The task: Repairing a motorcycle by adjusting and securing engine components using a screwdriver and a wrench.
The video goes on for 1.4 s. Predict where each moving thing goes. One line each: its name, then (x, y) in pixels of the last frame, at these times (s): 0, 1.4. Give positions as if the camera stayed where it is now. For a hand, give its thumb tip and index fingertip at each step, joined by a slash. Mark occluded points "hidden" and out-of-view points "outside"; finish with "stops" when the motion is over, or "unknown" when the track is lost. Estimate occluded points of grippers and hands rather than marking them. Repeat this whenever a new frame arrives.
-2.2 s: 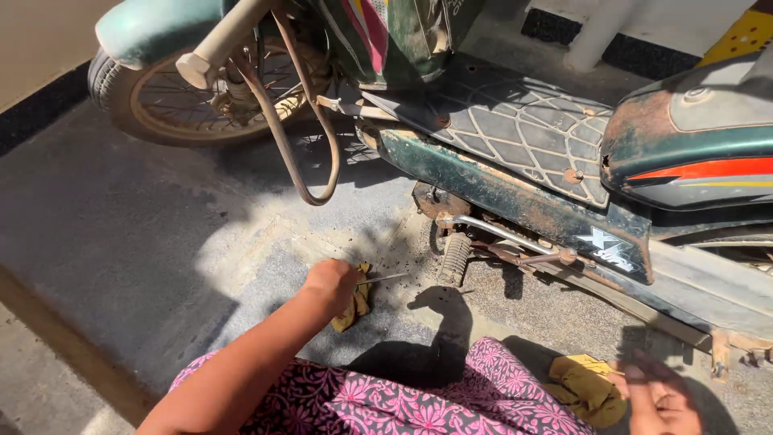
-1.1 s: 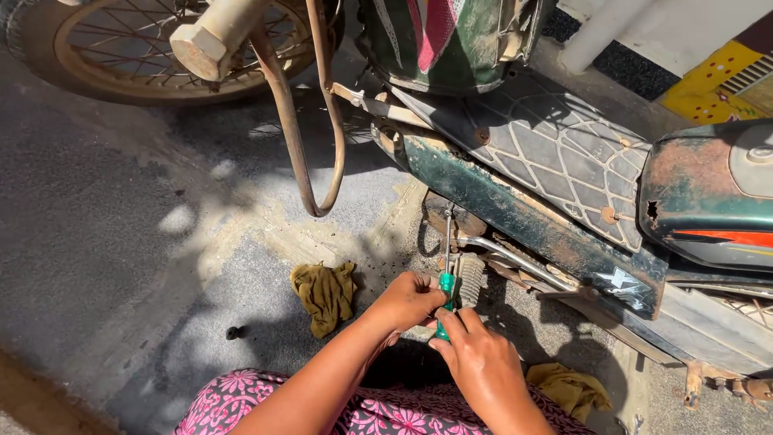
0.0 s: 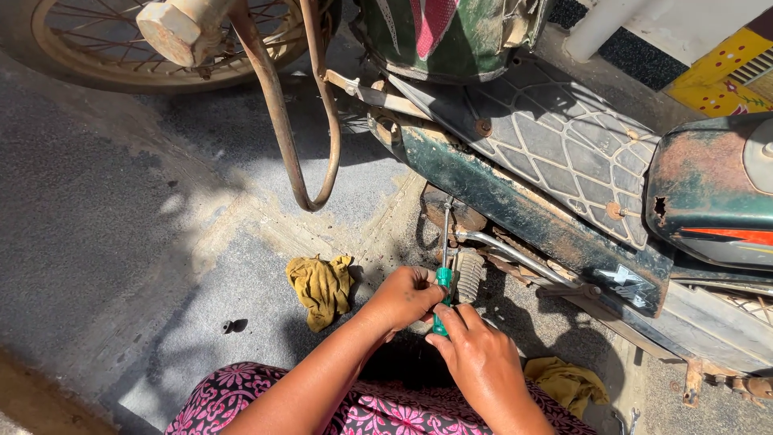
green-handled screwdriver: (444, 275) (426, 265)
left hand: (442, 291)/(444, 296) (425, 274)/(414, 273)
right hand: (432, 339)/(440, 309) (414, 321)/(420, 321)

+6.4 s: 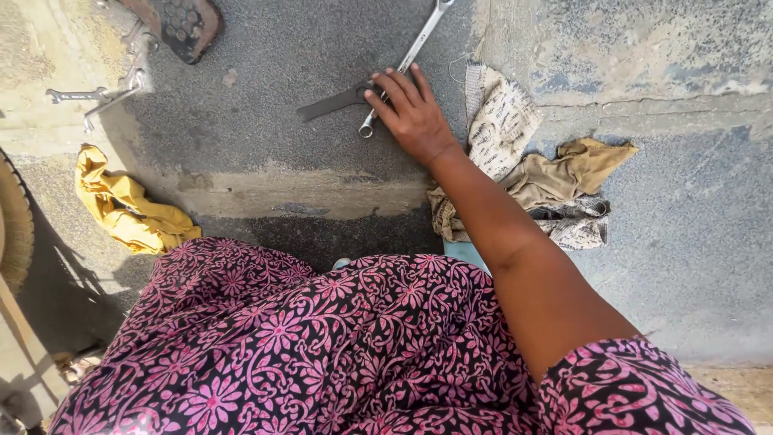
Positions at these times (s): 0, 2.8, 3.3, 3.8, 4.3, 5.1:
right hand: (384, 108)/(368, 89) (372, 140)/(369, 129) (117, 177)/(108, 178) outside outside outside

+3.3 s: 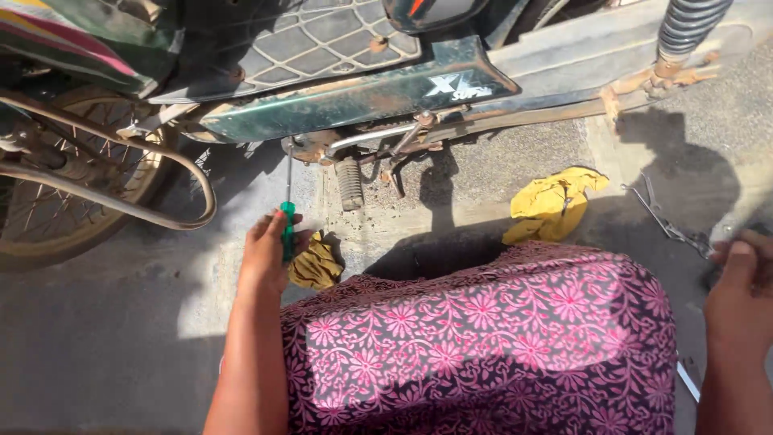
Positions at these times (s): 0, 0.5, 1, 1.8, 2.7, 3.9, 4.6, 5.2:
green-handled screwdriver: (287, 210) (294, 199) (292, 204) (295, 203) (295, 202) (304, 200) (305, 200) (299, 201)
left hand: (278, 212)/(287, 208) (287, 205)/(299, 200) (294, 209)/(305, 206) (299, 211)/(308, 206) (298, 210)/(310, 207) (305, 204)/(299, 199) (312, 204)/(310, 209) (305, 201)/(318, 213)
right hand: (728, 254)/(722, 246) (336, 256)/(315, 221) (304, 252)/(293, 225) (304, 255)/(298, 235) (305, 255)/(300, 236) (319, 249)/(321, 257) (310, 252)/(310, 241) (304, 249)/(308, 240)

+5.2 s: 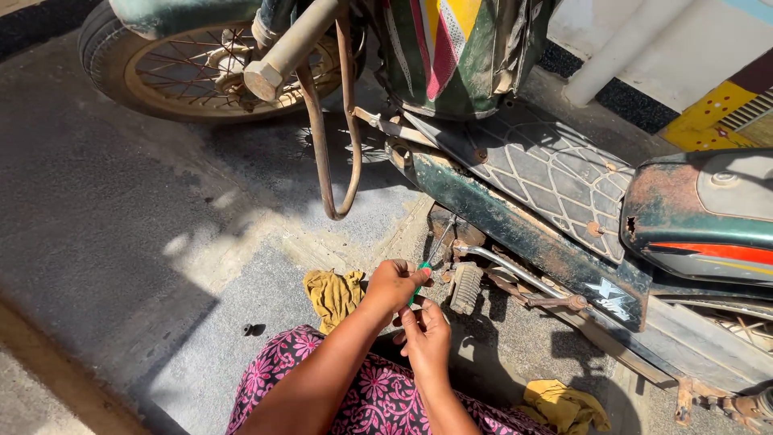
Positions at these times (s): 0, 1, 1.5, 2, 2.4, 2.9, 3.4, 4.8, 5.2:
green-handled screwdriver: (424, 267) (424, 272) (423, 274) (422, 272) (420, 268) (425, 270) (422, 267) (439, 271) (428, 263)
left hand: (429, 271)/(426, 285) (430, 281)/(418, 275) (419, 266)/(427, 281) (435, 279)/(412, 272) (423, 262)/(425, 280) (429, 268)/(412, 276) (432, 277)/(413, 280) (435, 268)/(428, 268) (434, 263)/(428, 273)
right hand: (404, 307)/(406, 300) (397, 319)/(421, 302) (395, 316)/(420, 307) (399, 314)/(413, 306) (404, 308)/(409, 300) (402, 310)/(397, 317) (399, 309)/(404, 306) (435, 288)/(430, 291) (425, 283)/(415, 286)

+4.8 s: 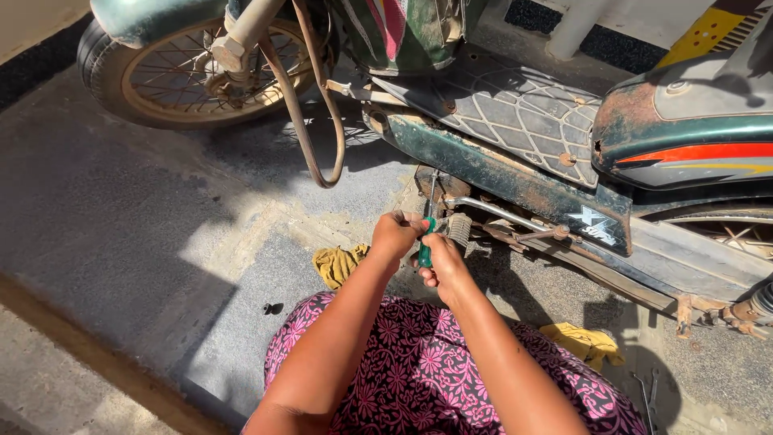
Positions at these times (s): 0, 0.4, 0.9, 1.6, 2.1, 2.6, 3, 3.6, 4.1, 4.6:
left hand: (425, 223)/(420, 225) (425, 221)/(422, 231) (427, 229)/(415, 225) (431, 235)/(422, 240) (427, 226)/(424, 222) (427, 219)/(428, 232) (437, 234)/(428, 231) (424, 220)/(432, 242) (434, 238)/(415, 243) (413, 219)/(410, 232)
right hand: (425, 239)/(422, 243) (417, 237)/(409, 242) (409, 253)/(409, 244) (411, 257)/(415, 253) (413, 249)/(415, 246) (410, 251)/(406, 248) (408, 261)/(420, 248) (418, 245)/(409, 243) (412, 256)/(415, 257) (435, 236)/(421, 242)

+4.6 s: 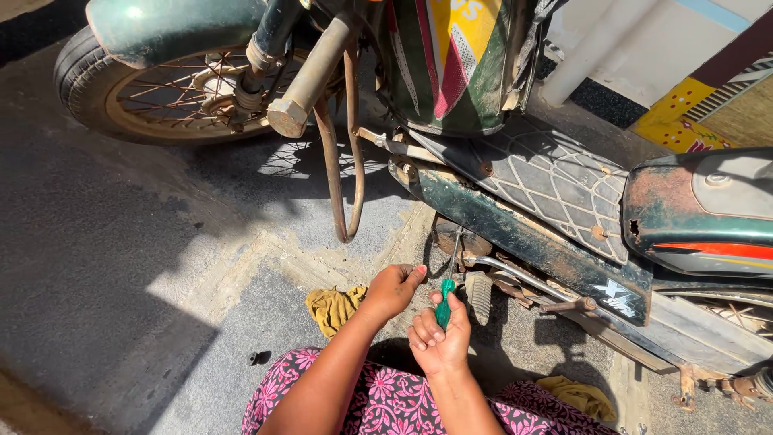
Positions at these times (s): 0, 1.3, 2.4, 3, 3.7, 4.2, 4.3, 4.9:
green-handled screwdriver: (448, 285) (446, 288) (431, 283) (472, 314) (470, 316) (465, 321) stops
left hand: (423, 270)/(416, 281) (447, 280)/(443, 303) (442, 284)/(428, 295) (433, 249)/(428, 252) (446, 232)/(435, 242) stops
right hand: (451, 293)/(436, 300) (451, 297)/(438, 305) (418, 307)/(411, 299) (468, 342)/(467, 329) (474, 346)/(480, 329) (472, 350)/(476, 333) stops

